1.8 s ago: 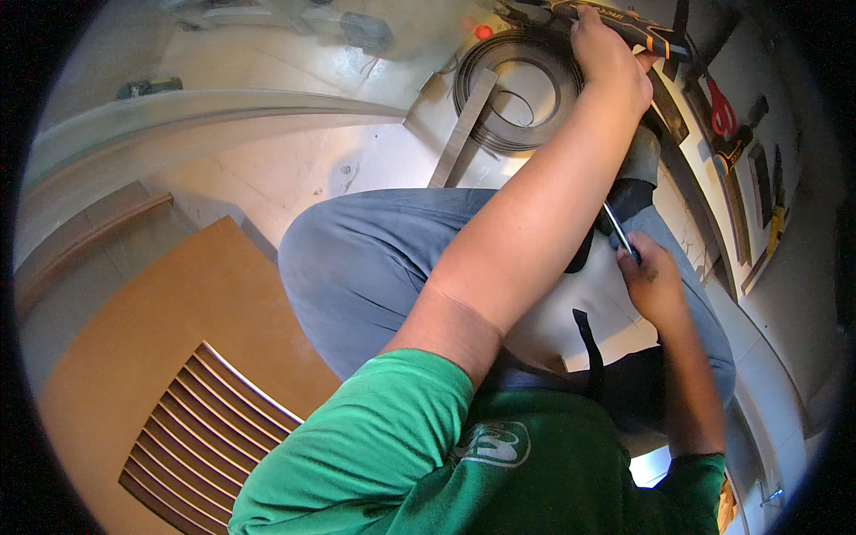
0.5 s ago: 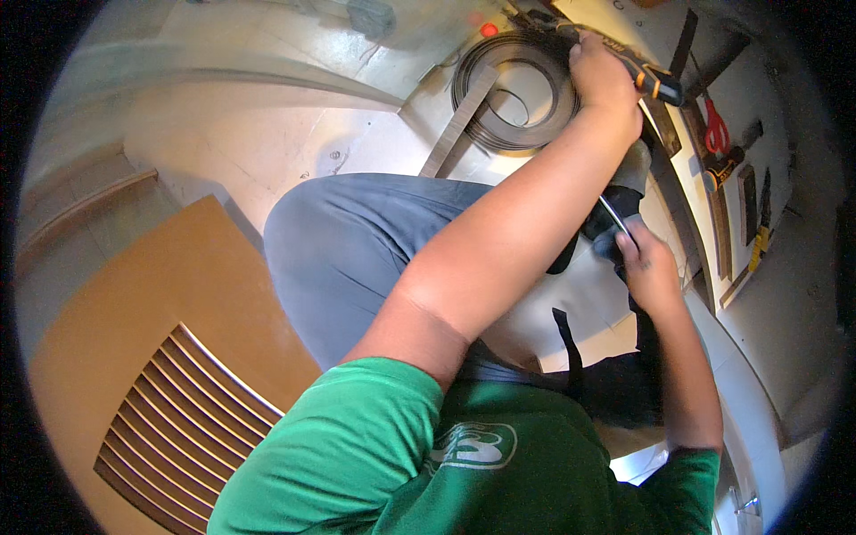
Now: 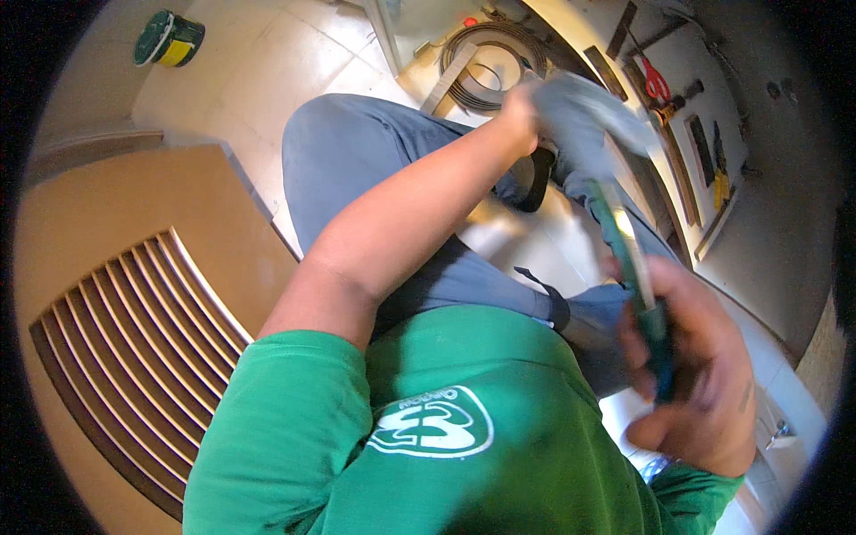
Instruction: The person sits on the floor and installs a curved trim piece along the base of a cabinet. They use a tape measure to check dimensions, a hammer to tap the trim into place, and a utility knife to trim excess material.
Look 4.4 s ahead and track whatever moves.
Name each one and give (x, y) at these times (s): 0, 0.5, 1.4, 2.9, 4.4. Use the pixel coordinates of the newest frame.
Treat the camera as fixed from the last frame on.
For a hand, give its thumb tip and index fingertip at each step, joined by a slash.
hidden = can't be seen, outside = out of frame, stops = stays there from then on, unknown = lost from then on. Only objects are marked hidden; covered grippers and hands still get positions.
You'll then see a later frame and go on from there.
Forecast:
claw hammer with teal grip: (626, 247) (662, 437) (696, 303) (637, 202) (574, 129)
black and orange utility knife: (540, 144) (539, 205) (563, 167) (599, 16) (599, 16)
small dark wood block: (606, 74) (606, 74) (606, 74) (619, 69) (506, 17)
left hand: (541, 80)/(550, 90) (558, 147)/(561, 163) (588, 124)/(571, 134) (620, 90)/(634, 77) outside/(526, 5)
right hand: (624, 401)/(626, 276) (606, 529)/(572, 473) (689, 314)/(685, 308) (632, 212)/(630, 212) (549, 125)/(544, 132)

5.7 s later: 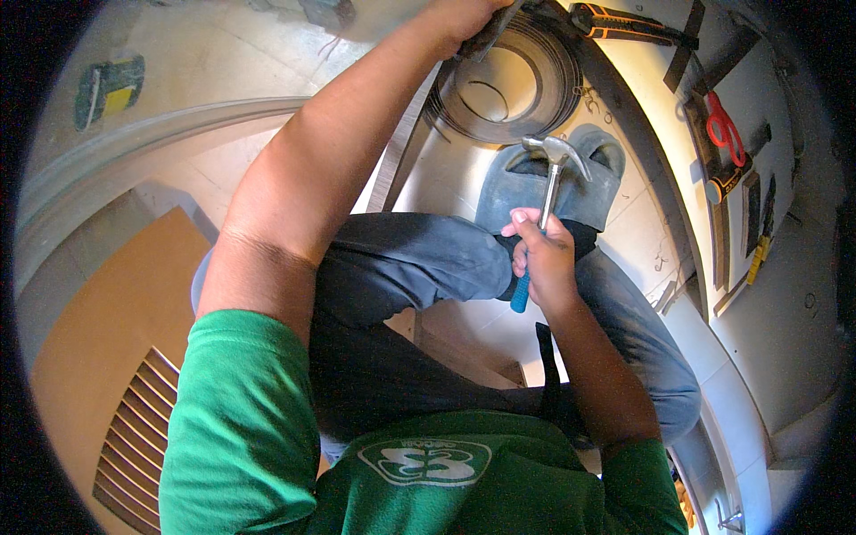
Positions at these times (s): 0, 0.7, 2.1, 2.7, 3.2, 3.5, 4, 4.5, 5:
claw hammer with teal grip: (547, 211) (546, 212) (540, 218) (526, 151) (471, 78) (474, 67) (463, 65) (465, 67) (464, 72)
small dark wood block: (490, 29) hidden outside outside outside outside outside stops
left hand: outside/(517, 4) outside outside outside outside/(486, 6) outside/(491, 1) (509, 3)/(512, 3) (518, 5)/outside (517, 8)/outside
right hand: (520, 213)/(514, 217) (519, 214)/(514, 216) (516, 218)/(509, 220) (497, 141)/(494, 144) (467, 48)/(450, 41) (460, 41)/(449, 34) (453, 37)/(446, 34) (455, 39)/(450, 35) (458, 41)/(459, 40)

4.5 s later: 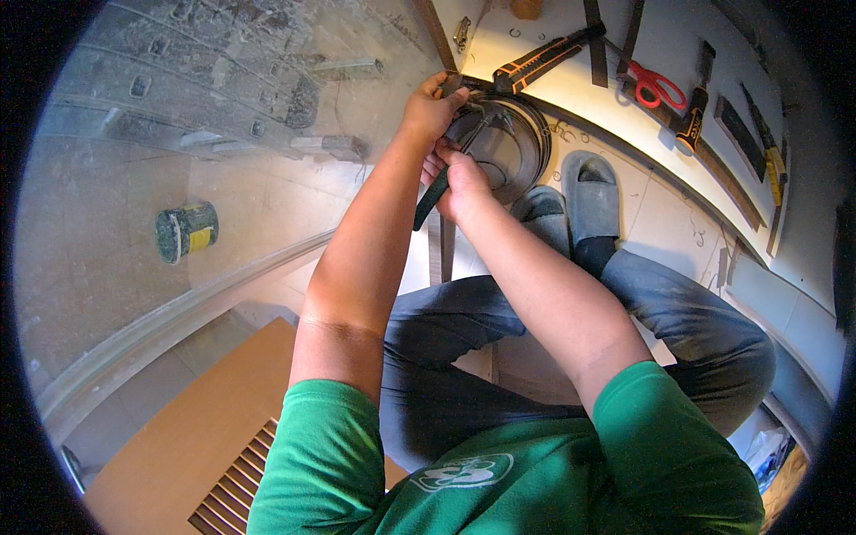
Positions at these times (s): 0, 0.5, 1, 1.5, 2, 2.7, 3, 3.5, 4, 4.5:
claw hammer with teal grip: (455, 158) (455, 163) (451, 163) (451, 160) (451, 158) (452, 159) (450, 158) (467, 175) (499, 215) (484, 199)
left hand: (467, 91)/(452, 76) (468, 93)/(465, 84) (467, 90)/(464, 82) (465, 88)/(462, 80) (466, 86)/(464, 85) stops
right hand: (438, 141)/(434, 139) (440, 142)/(440, 141) (437, 144)/(436, 139) (433, 139)/(433, 139) (434, 139)/(432, 137) (435, 141)/(427, 138) (432, 140)/(426, 138) (449, 157)/(447, 162) (499, 223)/(509, 219) (478, 206)/(494, 207)

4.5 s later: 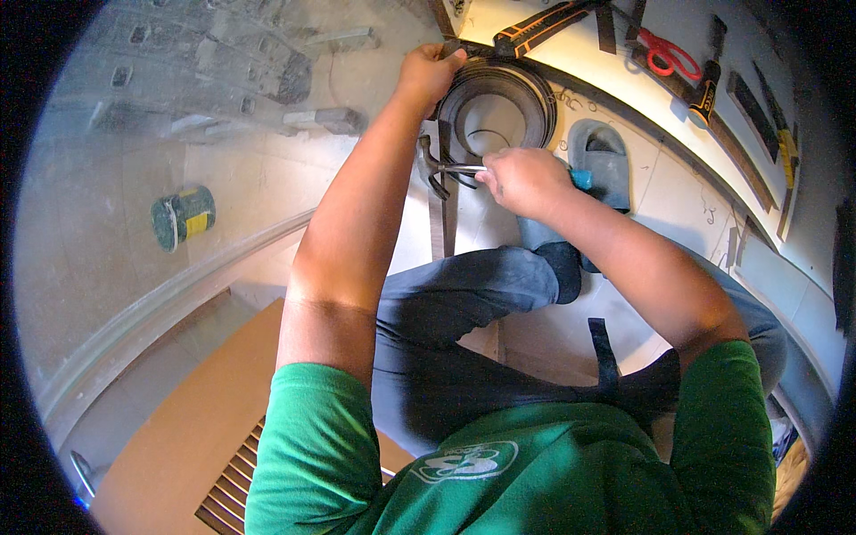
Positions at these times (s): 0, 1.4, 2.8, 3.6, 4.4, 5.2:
claw hammer with teal grip: (488, 170) (482, 183) (482, 176) (487, 202) (480, 177) (486, 188)
right hand: (481, 176)/(499, 178) (475, 188)/(490, 189) (478, 191)/(493, 189) (483, 211)/(499, 206) (475, 185)/(493, 184) (478, 194)/(496, 192)

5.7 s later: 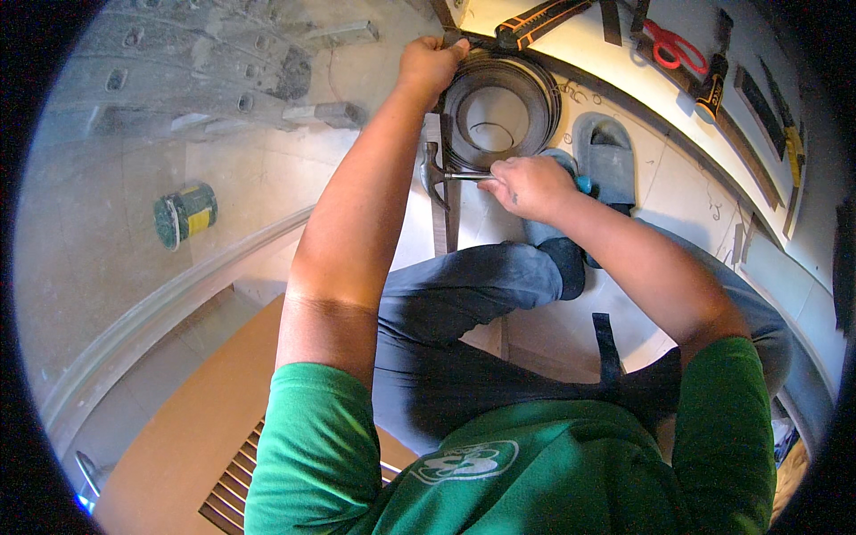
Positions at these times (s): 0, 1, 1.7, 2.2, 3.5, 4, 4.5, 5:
claw hammer with teal grip: (495, 177) (490, 183) (493, 167) (496, 157) (497, 158) (506, 158) (525, 173) (613, 230)
small dark wood block: (451, 40) (453, 42) (451, 41) (451, 41) (450, 40) (448, 41) (443, 43) (434, 86)
left hand: (467, 45)/(461, 51) (467, 42)/(462, 51) (470, 40)/(463, 51) (469, 42)/(463, 50) (468, 42)/(461, 50) (472, 40)/(464, 49) (472, 42)/(465, 49) (474, 67)/(462, 68)
right hand: (484, 186)/(503, 182) (482, 187)/(501, 183) (485, 176)/(507, 176) (482, 171)/(502, 173) (484, 168)/(507, 171) (491, 173)/(515, 177) (512, 179)/(539, 182) (613, 239)/(637, 244)

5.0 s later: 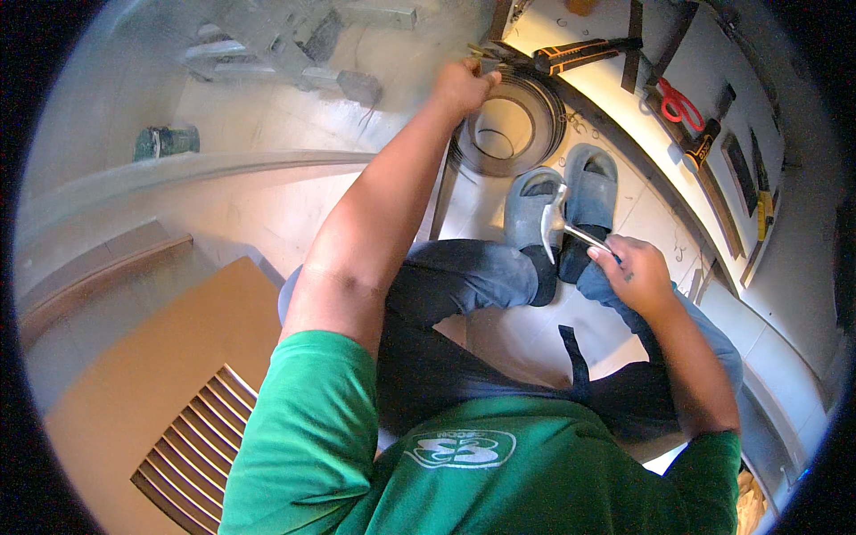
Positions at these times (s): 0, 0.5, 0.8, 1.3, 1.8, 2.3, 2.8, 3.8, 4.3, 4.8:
claw hammer with teal grip: (595, 243) (632, 226) (613, 241) (600, 246) (602, 242) (602, 243) (602, 242) (602, 245) (624, 209) (617, 195)
small dark wood block: (479, 80) (511, 169) (498, 146) stops
left hand: (499, 78)/(485, 76) (517, 186)/(503, 167) (510, 165)/(497, 148) (494, 45)/(489, 38) (485, 40)/(489, 38) (490, 43)/(490, 40) stops
right hand: (596, 250)/(614, 260) (628, 237)/(636, 244) (611, 252)/(618, 259) (600, 257)/(606, 269) (602, 254)/(608, 266) (601, 254)/(608, 265) (601, 256)/(608, 263) (601, 259)/(608, 267) (622, 223)/(625, 226) (619, 208)/(623, 200)

